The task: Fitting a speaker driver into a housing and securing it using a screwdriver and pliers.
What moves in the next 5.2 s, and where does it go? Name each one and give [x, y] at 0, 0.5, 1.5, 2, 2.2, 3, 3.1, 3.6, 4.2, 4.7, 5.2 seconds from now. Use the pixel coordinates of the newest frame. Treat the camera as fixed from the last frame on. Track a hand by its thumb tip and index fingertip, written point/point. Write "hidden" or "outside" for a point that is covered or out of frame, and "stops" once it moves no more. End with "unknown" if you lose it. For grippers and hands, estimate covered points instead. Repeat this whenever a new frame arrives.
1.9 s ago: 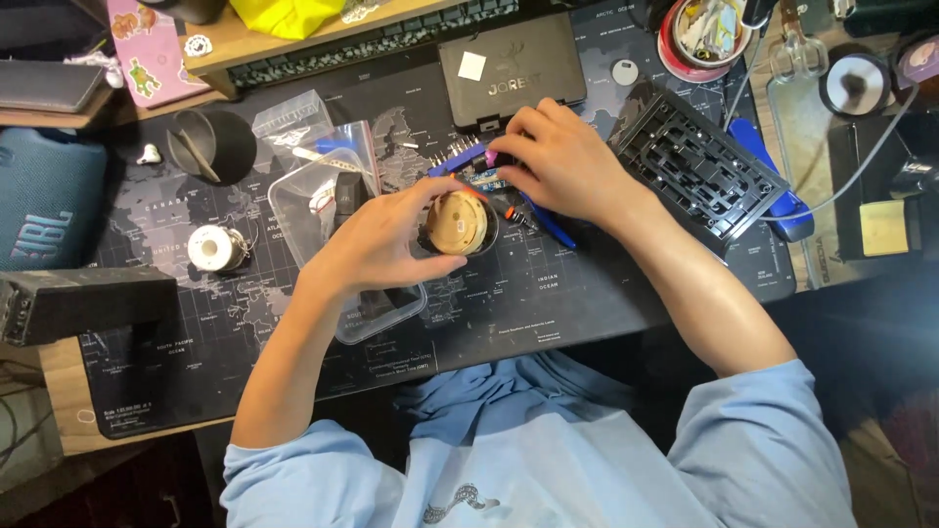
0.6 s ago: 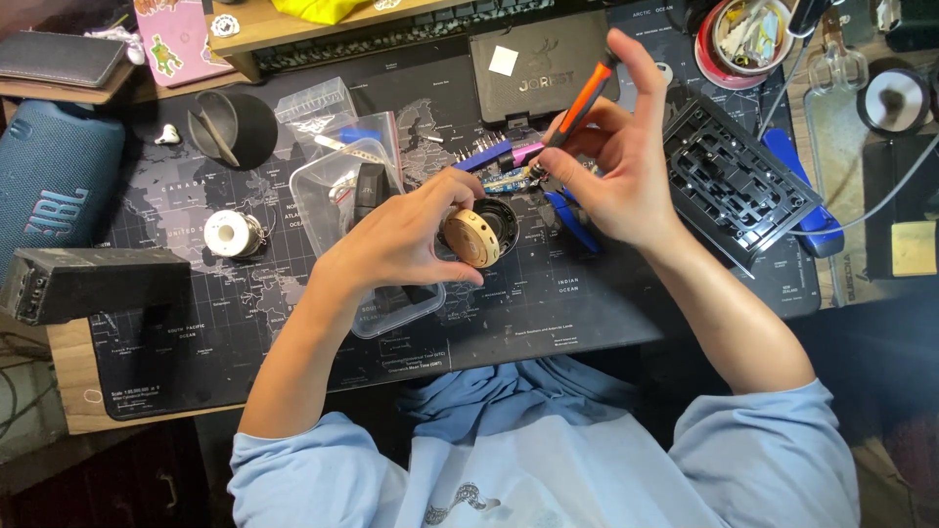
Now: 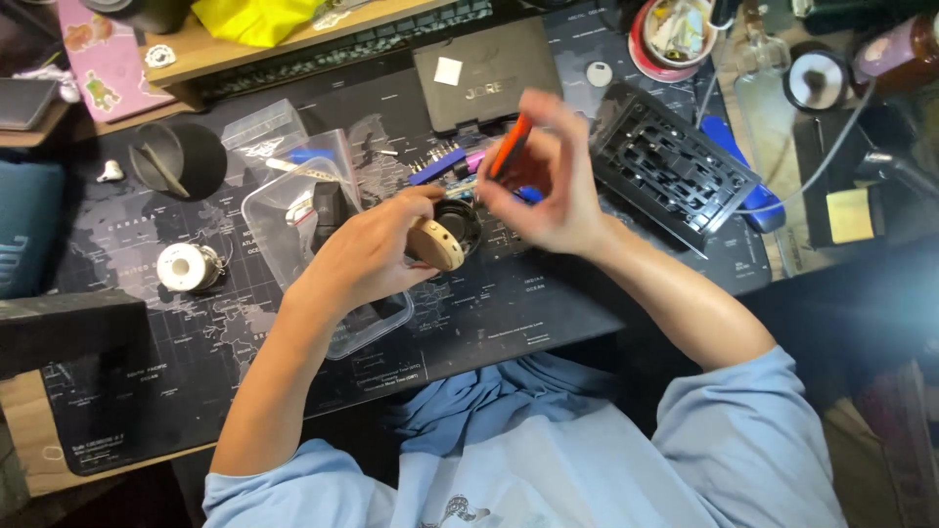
cylindrical speaker housing with gold cap: [445, 236] [440, 216] [435, 220] [436, 223] [433, 222] [435, 223] [435, 224] [433, 224] [426, 213] [392, 197] [409, 197]
orange and black screwdriver: [508, 150] [554, 87] [524, 171] [517, 178] [517, 174] [511, 191] [515, 193] [494, 199] [509, 191] [492, 213] [499, 209]
left hand: [441, 268]/[423, 223] [446, 248]/[430, 211] [430, 250]/[424, 197] [432, 246]/[423, 218] [431, 245]/[422, 215] [430, 246]/[424, 218] [430, 248]/[424, 215] [427, 244]/[419, 215] [419, 267]/[389, 167] [354, 180]/[379, 160] [430, 235]/[398, 160]
right hand: [480, 189]/[522, 106] [531, 102]/[597, 30] [497, 197]/[577, 140] [490, 200]/[562, 155] [497, 198]/[570, 151] [478, 207]/[532, 164] [473, 207]/[520, 173] [492, 195]/[491, 179] [507, 187]/[554, 122] [485, 211]/[500, 195] [486, 207]/[509, 188]

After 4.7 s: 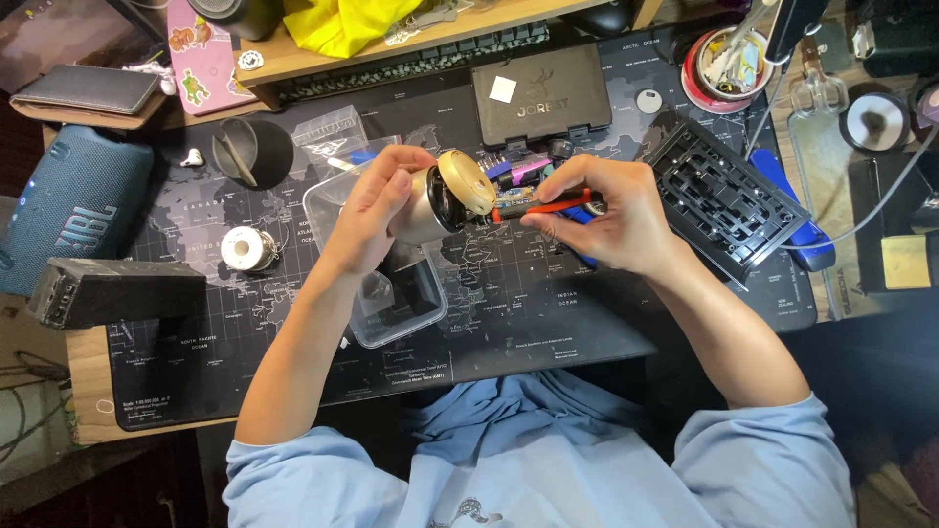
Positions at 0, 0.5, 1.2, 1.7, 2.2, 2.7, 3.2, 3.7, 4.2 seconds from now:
cylindrical speaker housing with gold cap: [442, 197] [456, 197] [463, 188] [475, 209] [475, 211] [467, 216] [472, 230] stops
orange and black screwdriver: [543, 205] [545, 204] [554, 200] [555, 210] [556, 213] [553, 228] [540, 240] [531, 233] [531, 238]
left hand: [409, 176]/[433, 162] [472, 236]/[453, 161] [473, 232]/[491, 211] [480, 243]/[487, 184] [481, 249]/[489, 203] [471, 269]/[464, 194] [474, 266]/[483, 204] stops
right hand: [528, 217]/[545, 202] [529, 212]/[554, 196] [538, 210]/[558, 194] [544, 222]/[553, 207] [548, 224]/[555, 208] [549, 243]/[553, 231] [545, 249]/[539, 242] [534, 240]/[534, 223] [535, 238]/[535, 229]

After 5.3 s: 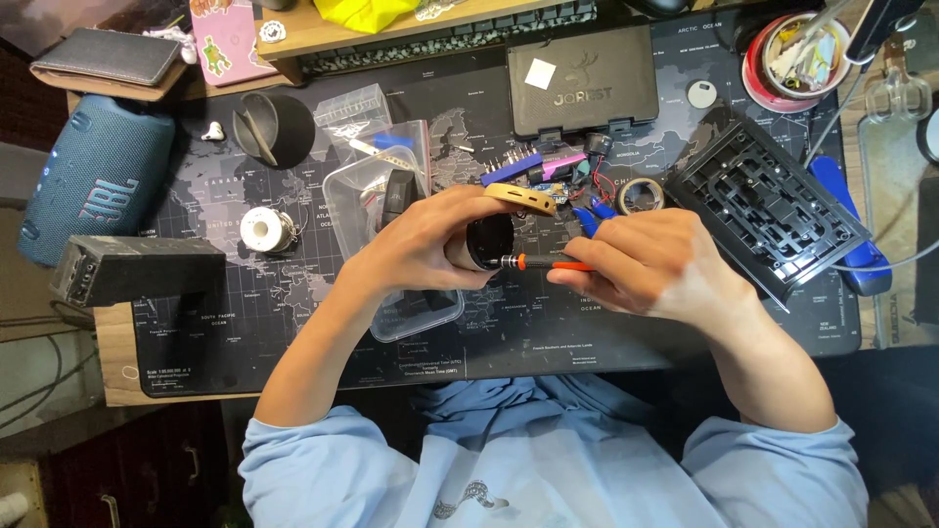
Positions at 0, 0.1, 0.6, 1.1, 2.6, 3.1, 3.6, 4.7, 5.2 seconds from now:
cylindrical speaker housing with gold cap: [491, 230] [492, 231] [484, 221] [516, 239] [507, 256] stops
orange and black screwdriver: [560, 264] [561, 264] [582, 242] [645, 183] [622, 183] [616, 184] [615, 187] [613, 184] [611, 198]
clear plastic tub holding black parts: [390, 245] [390, 245] [390, 245] [390, 245] [390, 245] [390, 245] [389, 247] [334, 252] [323, 244]
left hand: [496, 272]/[511, 208] [494, 274]/[510, 208] [507, 256]/[514, 199] [510, 290]/[538, 249] [438, 243]/[426, 234] [421, 231]/[424, 236] [419, 234]/[410, 232] [338, 192]/[327, 208] [488, 260]/[498, 255]
right hand: [560, 268]/[570, 252] [560, 269]/[574, 255] [587, 239]/[596, 240] [662, 182]/[642, 183] [626, 188]/[622, 175] [616, 191]/[613, 174] [618, 196]/[612, 178] [603, 184]/[613, 159] [609, 197]/[628, 176]

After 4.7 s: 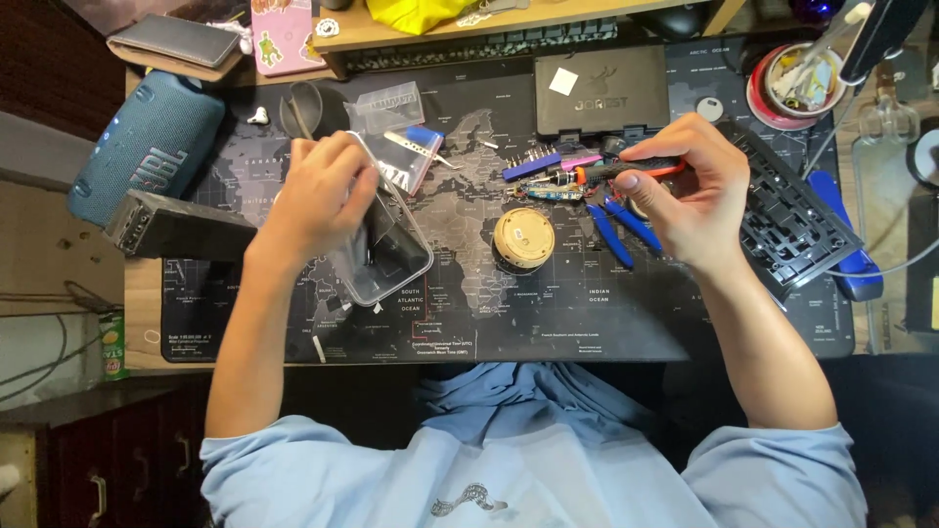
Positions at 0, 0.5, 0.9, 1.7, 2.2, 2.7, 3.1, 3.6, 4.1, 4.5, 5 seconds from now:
cylindrical speaker housing with gold cap: [522, 241] [522, 241] [522, 241] [522, 241] [522, 241] [522, 241] [522, 241] [519, 240] [520, 247] [525, 258] [529, 265]
orange and black screwdriver: [628, 170] [625, 181] [629, 210] [609, 223] [600, 238] [595, 243] [602, 227] [629, 211] [615, 224] [605, 223] [617, 219]
left hand: [375, 170]/[363, 184] [510, 232]/[522, 225] [521, 232]/[518, 202] [528, 241]/[523, 207] [525, 234]/[542, 223] [534, 242]/[557, 232] [543, 248]/[553, 220] [537, 262]/[529, 181] [527, 240]/[528, 187] [546, 268]/[546, 217] [528, 303]/[534, 231]
right hand: [619, 169]/[629, 148] [624, 180]/[642, 162] [660, 217]/[689, 195] [641, 234]/[667, 214] [606, 257]/[633, 234] [591, 265]/[609, 235] [576, 249]/[649, 177] [609, 233]/[691, 166] [584, 244]/[650, 178] [584, 238]/[630, 181] [593, 226]/[634, 181]

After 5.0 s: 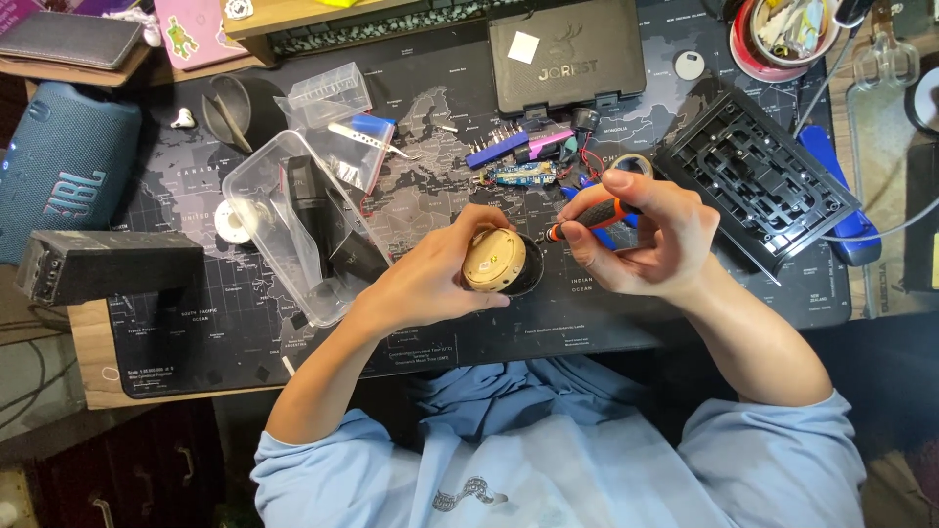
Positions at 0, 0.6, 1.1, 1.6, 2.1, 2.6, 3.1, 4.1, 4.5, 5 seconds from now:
orange and black screwdriver: [591, 217] [573, 201] [566, 197] [558, 207] [546, 228] [542, 235] hidden hidden [541, 251] hidden
left hand: [504, 307]/[502, 228] [521, 308]/[525, 230] [518, 300]/[496, 228] [519, 300]/[497, 229] [523, 300]/[503, 231] [521, 304]/[503, 232] [524, 302]/[504, 234] [527, 304]/[507, 234] stops
right hand: [565, 224]/[607, 173] [548, 211]/[571, 155] [547, 210]/[559, 160] [540, 214]/[543, 173] [538, 232]/[528, 208] [546, 238]/[529, 228] [546, 251]/[523, 253] [559, 251]/[521, 251] [548, 265]/[521, 274] [564, 253]/[524, 263]

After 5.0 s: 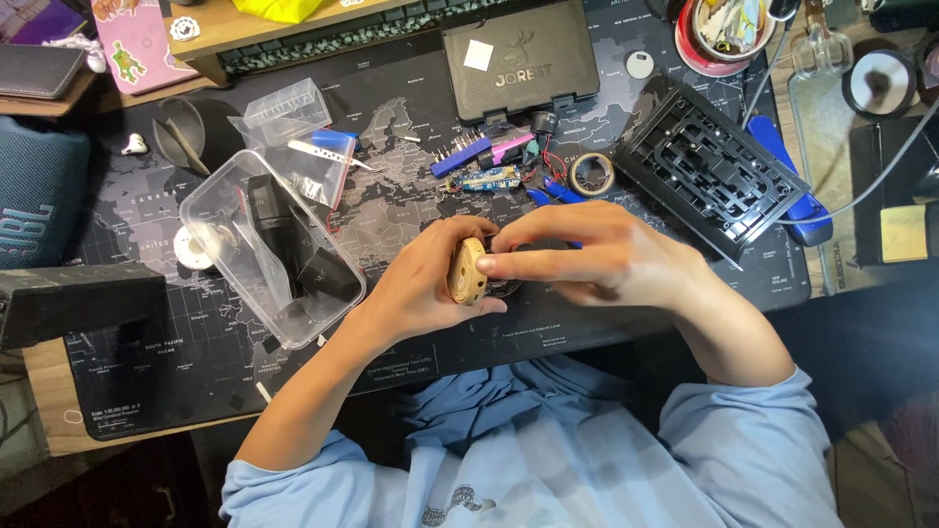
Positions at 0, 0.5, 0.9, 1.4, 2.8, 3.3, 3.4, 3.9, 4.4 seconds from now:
right hand: [531, 256]/[492, 269] [517, 270]/[494, 277] [530, 249]/[494, 262] [512, 267]/[488, 272] [525, 250]/[488, 244] [519, 251]/[490, 245] [517, 252]/[490, 243] [523, 250]/[489, 245] [515, 259]/[491, 258]

